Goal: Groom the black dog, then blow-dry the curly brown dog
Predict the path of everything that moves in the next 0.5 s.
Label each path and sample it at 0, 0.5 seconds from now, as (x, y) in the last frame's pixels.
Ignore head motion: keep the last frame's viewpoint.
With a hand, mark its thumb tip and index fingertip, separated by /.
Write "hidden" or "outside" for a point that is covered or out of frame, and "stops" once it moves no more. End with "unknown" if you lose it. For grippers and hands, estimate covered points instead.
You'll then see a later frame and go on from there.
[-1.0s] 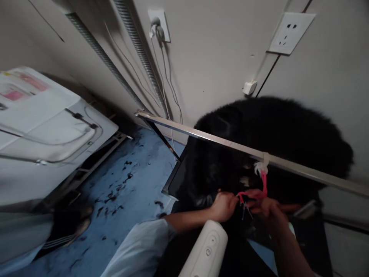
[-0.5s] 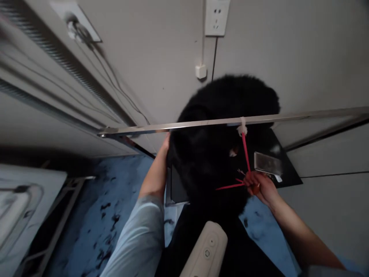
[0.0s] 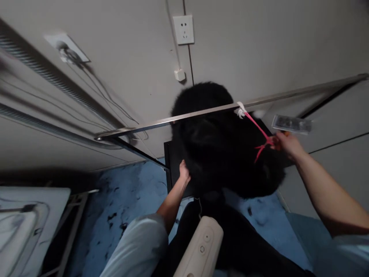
pink tether leash: (250, 130) (266, 109)

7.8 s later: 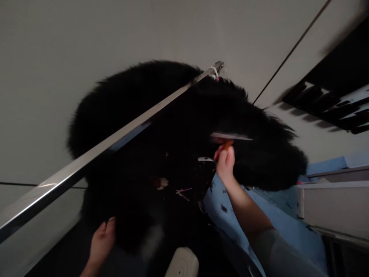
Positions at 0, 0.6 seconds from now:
slicker brush with orange handle: (229, 139) (181, 168)
left hand: (116, 217)/(106, 229) (103, 223)/(98, 236)
right hand: (214, 154)/(208, 155) (179, 160)/(177, 167)

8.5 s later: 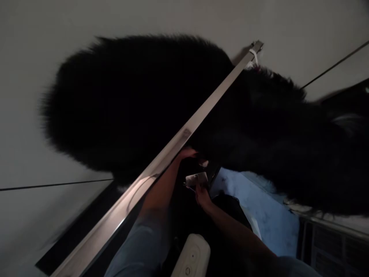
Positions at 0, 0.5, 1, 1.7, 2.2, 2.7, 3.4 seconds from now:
slicker brush with orange handle: (197, 181) (203, 175) (199, 162) (198, 169) (189, 149) (187, 141) (183, 130)
left hand: (199, 151)/(197, 152) (201, 153)/(198, 157) (194, 170)/(195, 174) (182, 148)/(180, 143) (188, 156)/(189, 160) (142, 192)/(133, 193) (143, 192)/(133, 193)
right hand: (197, 175)/(193, 177) (203, 172)/(201, 184) (199, 167)/(200, 178) (198, 172)/(200, 180) (191, 155)/(190, 164) (187, 154)/(186, 164) (179, 146)/(178, 155)

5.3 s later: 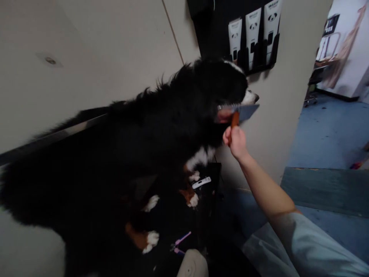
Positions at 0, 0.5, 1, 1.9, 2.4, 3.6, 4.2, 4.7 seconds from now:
slicker brush with orange handle: (237, 115) (246, 114) (219, 147) (175, 249) stops
metal grooming comb: hidden hidden (198, 233) (147, 195) (114, 171) hidden (121, 230) (96, 181)
right hand: (219, 135)/(218, 148) (215, 139)/(219, 150) (207, 160)/(206, 173) (212, 226)/(207, 223) (142, 158)/(146, 157) (174, 194)/(176, 194) (140, 201)/(143, 201) (125, 191)/(128, 190)

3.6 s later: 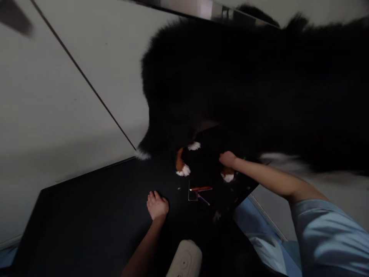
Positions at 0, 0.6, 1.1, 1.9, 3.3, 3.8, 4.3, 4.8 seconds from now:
metal grooming comb: hidden (187, 151) (195, 99) hidden hidden (175, 154) (281, 79) outside
right hand: (224, 159)/(224, 161) (202, 141)/(203, 143) (198, 124)/(197, 124) (200, 103)/(199, 103) (183, 145)/(183, 146) (188, 159)/(187, 160) (300, 106)/(291, 102) (344, 98)/(329, 106)

